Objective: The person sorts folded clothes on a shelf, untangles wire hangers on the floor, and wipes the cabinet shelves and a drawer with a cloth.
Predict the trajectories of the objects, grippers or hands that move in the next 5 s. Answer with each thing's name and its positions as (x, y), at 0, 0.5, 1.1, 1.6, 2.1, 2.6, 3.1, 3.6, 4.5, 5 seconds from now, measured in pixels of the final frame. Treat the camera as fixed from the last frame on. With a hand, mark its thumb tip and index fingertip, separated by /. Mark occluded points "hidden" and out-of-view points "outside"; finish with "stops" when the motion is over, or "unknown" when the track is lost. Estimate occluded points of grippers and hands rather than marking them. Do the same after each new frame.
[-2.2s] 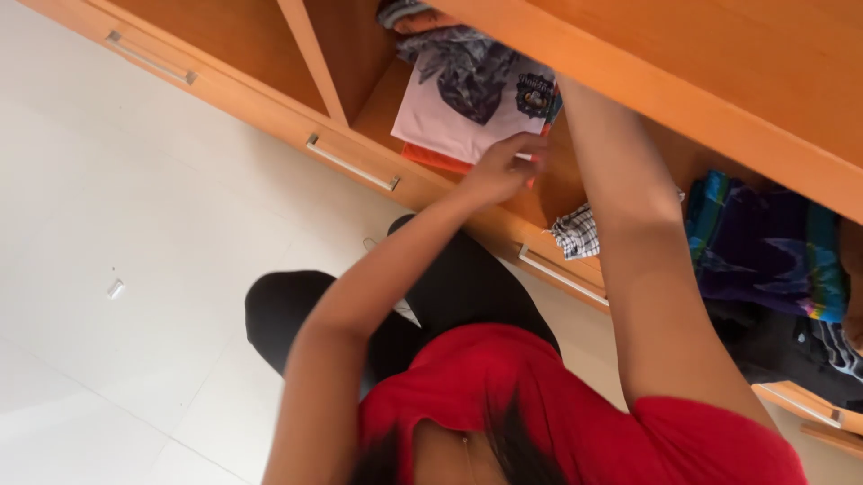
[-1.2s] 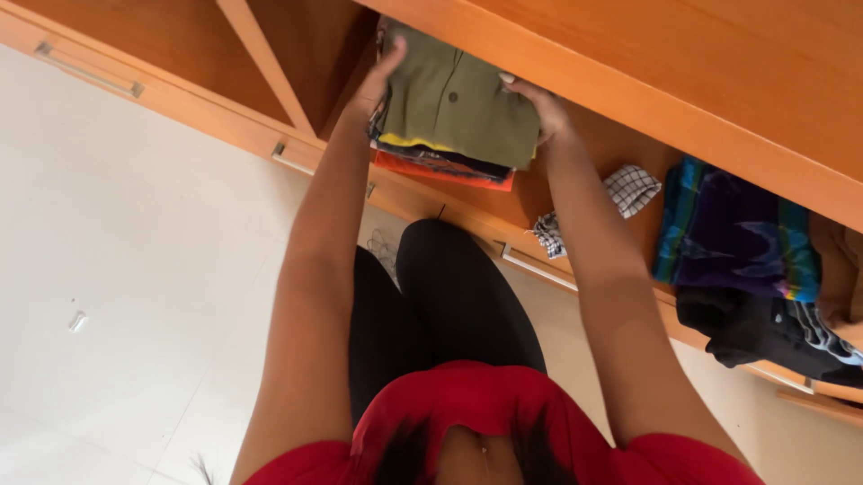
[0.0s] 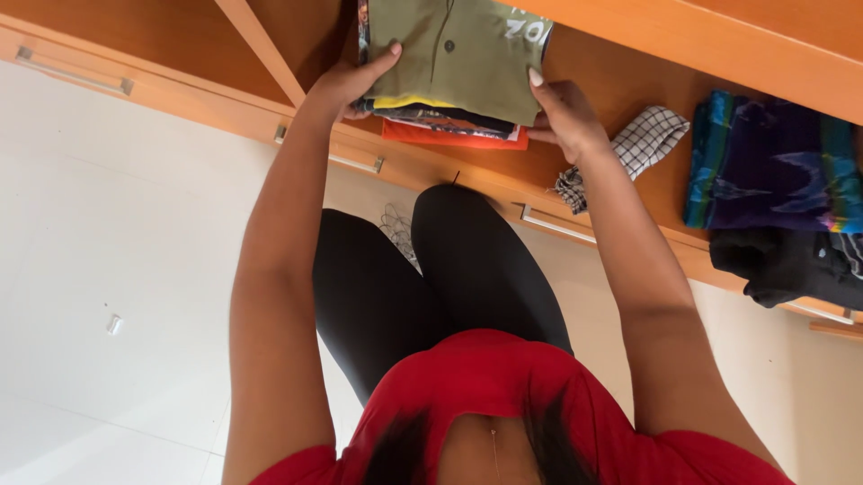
stack of folded clothes with olive shirt: (452, 67) (450, 57) (470, 52) (461, 71) (458, 79) (467, 58) (461, 58) (453, 63) (449, 101) (455, 87)
left hand: (396, 55)/(371, 69) (396, 37)/(384, 44) (405, 6)/(404, 8) (418, 75)/(413, 63) (412, 90)/(389, 93) outside/(412, 12) outside outside (478, 33)/(466, 16) (483, 24)/(474, 8)
right hand: (533, 73)/(531, 93) (535, 31)/(508, 52) (563, 4)/(551, 2) (518, 63)/(525, 54) (523, 77)/(549, 74) outside outside (533, 31)/(531, 33) (645, 43)/(657, 34) (725, 124)/(735, 113)

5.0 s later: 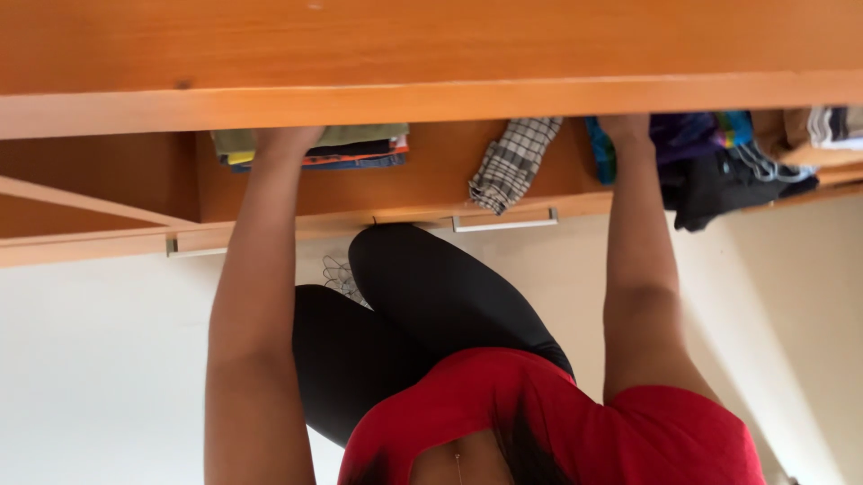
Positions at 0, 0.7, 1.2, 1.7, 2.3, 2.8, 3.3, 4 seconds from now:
stack of folded clothes with olive shirt: (330, 145) (331, 146) (304, 123) (249, 135) (249, 145) (253, 156) (279, 136) (303, 128)
left hand: (329, 76)/(315, 61) (257, 95)/(239, 83) (251, 139)/(227, 115) (250, 116)/(209, 92) (242, 152)/(239, 152) (207, 119)/(231, 107) (237, 45)/(251, 48) (222, 49)/(250, 62)
right hand: (602, 80)/(607, 66) (458, 62)/(457, 49) (400, 41)/(409, 25) (369, 49)/(369, 35) (356, 49)/(380, 50) (392, 87)/(408, 90) (415, 37)/(381, 67) (425, 37)/(413, 65)

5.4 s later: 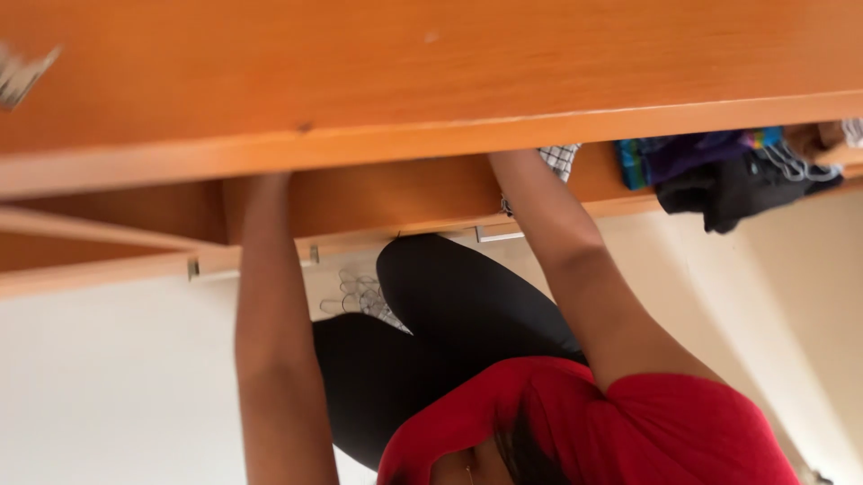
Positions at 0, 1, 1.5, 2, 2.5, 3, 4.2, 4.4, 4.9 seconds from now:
black and white checkered cloth: (556, 162) (339, 196) (328, 174) (318, 155) (301, 36) (342, 238) (453, 243) (577, 149) (614, 145)
left hand: (282, 96)/(271, 86) (244, 159)/(224, 136) (236, 159)/(218, 138) (236, 183)/(228, 166) (183, 226)/(99, 235) (204, 217)/(146, 215) (182, 214)/(123, 226) (179, 212)/(123, 226) (215, 222)/(165, 231)
right hand: (456, 64)/(459, 54) (291, 175)/(301, 117) (268, 113)/(256, 79) (287, 107)/(261, 96) (273, 3)/outside (318, 210)/(281, 214) (458, 226)/(426, 208) (616, 151)/(596, 117) (533, 115)/(569, 57)

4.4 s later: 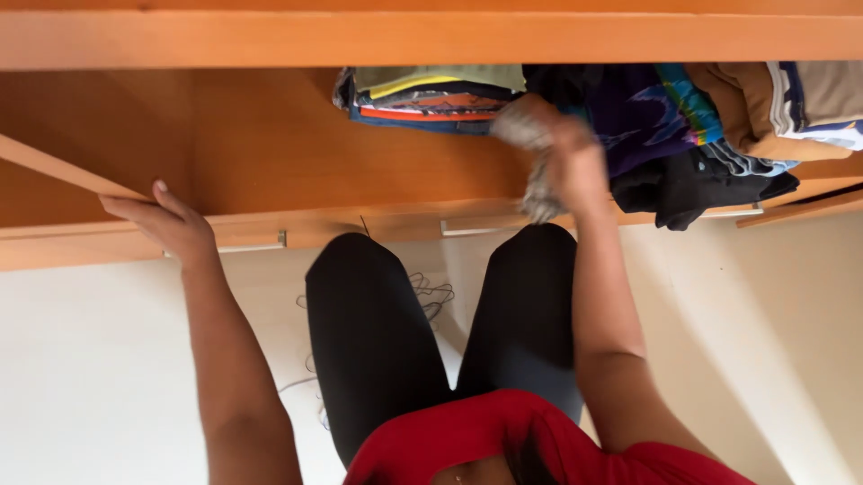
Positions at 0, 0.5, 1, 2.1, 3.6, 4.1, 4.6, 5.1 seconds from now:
stack of folded clothes with olive shirt: (431, 97) (431, 97) (444, 97) (294, 101) hidden (283, 80) stops
black and white checkered cloth: (533, 155) (571, 155) (571, 155) (571, 155) (559, 154) (490, 185) (512, 189) (503, 181)
crumpled black garment: hidden hidden hidden (516, 91) hidden hidden (494, 100) (344, 132)
left hand: (153, 187)/(101, 195) (183, 197)/(137, 202) (385, 70)/(355, 46) (262, 101)/(216, 76) (351, 172)/(324, 107) (448, 130)/(440, 93) (499, 56)/(495, 39) (284, 129)/(290, 110)
right hand: (554, 150)/(531, 116) (476, 114)/(502, 59) (513, 48)/(515, 47) (350, 47)/(360, 34) (535, 134)/(574, 102) (447, 186)/(447, 182) (478, 184)/(475, 177) (500, 159)/(500, 157)

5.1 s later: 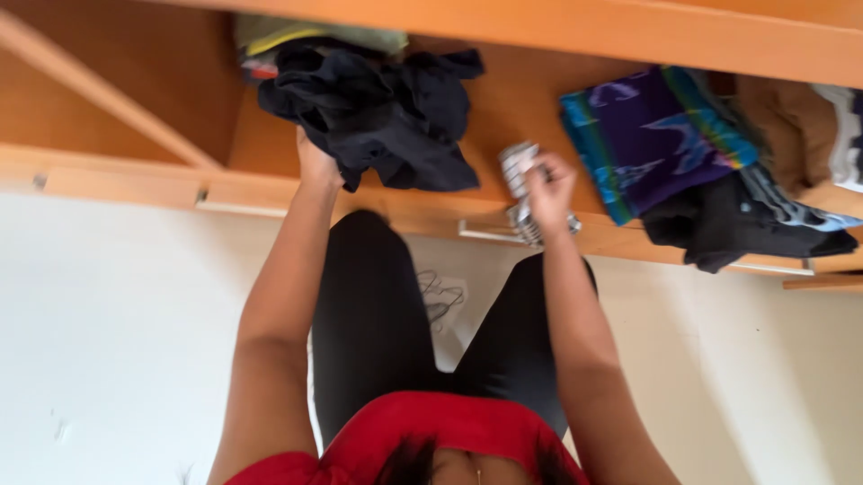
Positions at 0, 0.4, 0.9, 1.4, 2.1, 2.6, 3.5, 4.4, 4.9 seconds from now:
black and white checkered cloth: (529, 191) (560, 144) (537, 100) (480, 140) (468, 165) (480, 155) stops
crumpled black garment: (378, 115) (361, 146) (265, 146) (319, 137) (307, 128) (305, 137) stops
folded purple and teal patterned cloth: (654, 135) (654, 135) (654, 135) (654, 135) (654, 135) (675, 132) hidden hidden (466, 72)
left hand: (322, 102)/(332, 85) (289, 106)/(305, 87) (212, 135)/(202, 120) (301, 120)/(317, 89) (372, 135)/(370, 78) (426, 151)/(437, 136) (452, 170)/(465, 158) (448, 166)/(474, 151) (624, 189)/(642, 165)
right hand: (530, 169)/(530, 167) (586, 83)/(596, 94) (506, 122)/(526, 83) (489, 136)/(485, 99) (469, 169)/(455, 135) (601, 142)/(640, 110) (475, 73)/(479, 48) (515, 94)/(532, 71) (732, 249)/(752, 229)

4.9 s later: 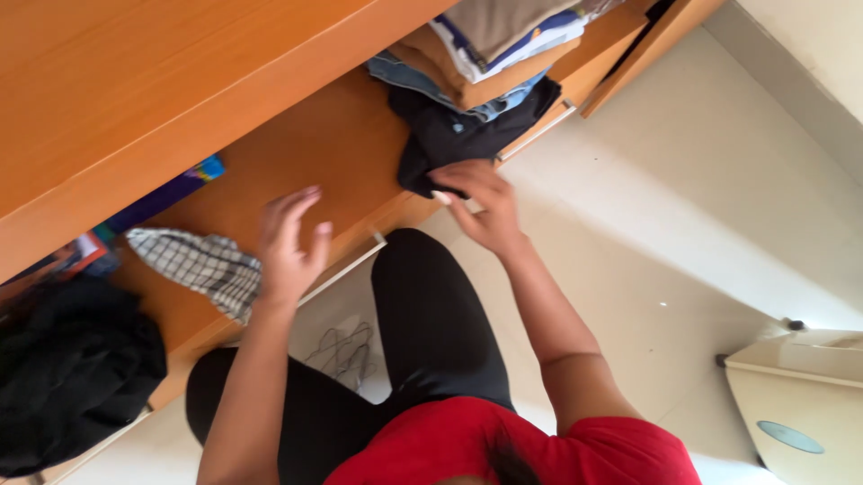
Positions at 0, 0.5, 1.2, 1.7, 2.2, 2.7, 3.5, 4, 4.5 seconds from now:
folded black cargo pants: (458, 137) (458, 137) (445, 142) (416, 180) (410, 218) (352, 219) (382, 232) (258, 224) (343, 180)
left hand: (324, 220)/(315, 195) (415, 196)/(406, 149) (396, 185)/(426, 169) (369, 246)/(389, 225) (362, 301)/(376, 288) (314, 250)/(316, 219) (305, 242)/(332, 210) (152, 203)/(170, 176) (255, 181)/(224, 157)
right hand: (439, 197)/(435, 174) (466, 196)/(474, 128) (479, 80)/outside (478, 153)/(512, 132) (450, 199)/(463, 198) (324, 151)/(311, 145) (457, 228)/(441, 197) (297, 186)/(302, 138) (343, 155)/(304, 130)

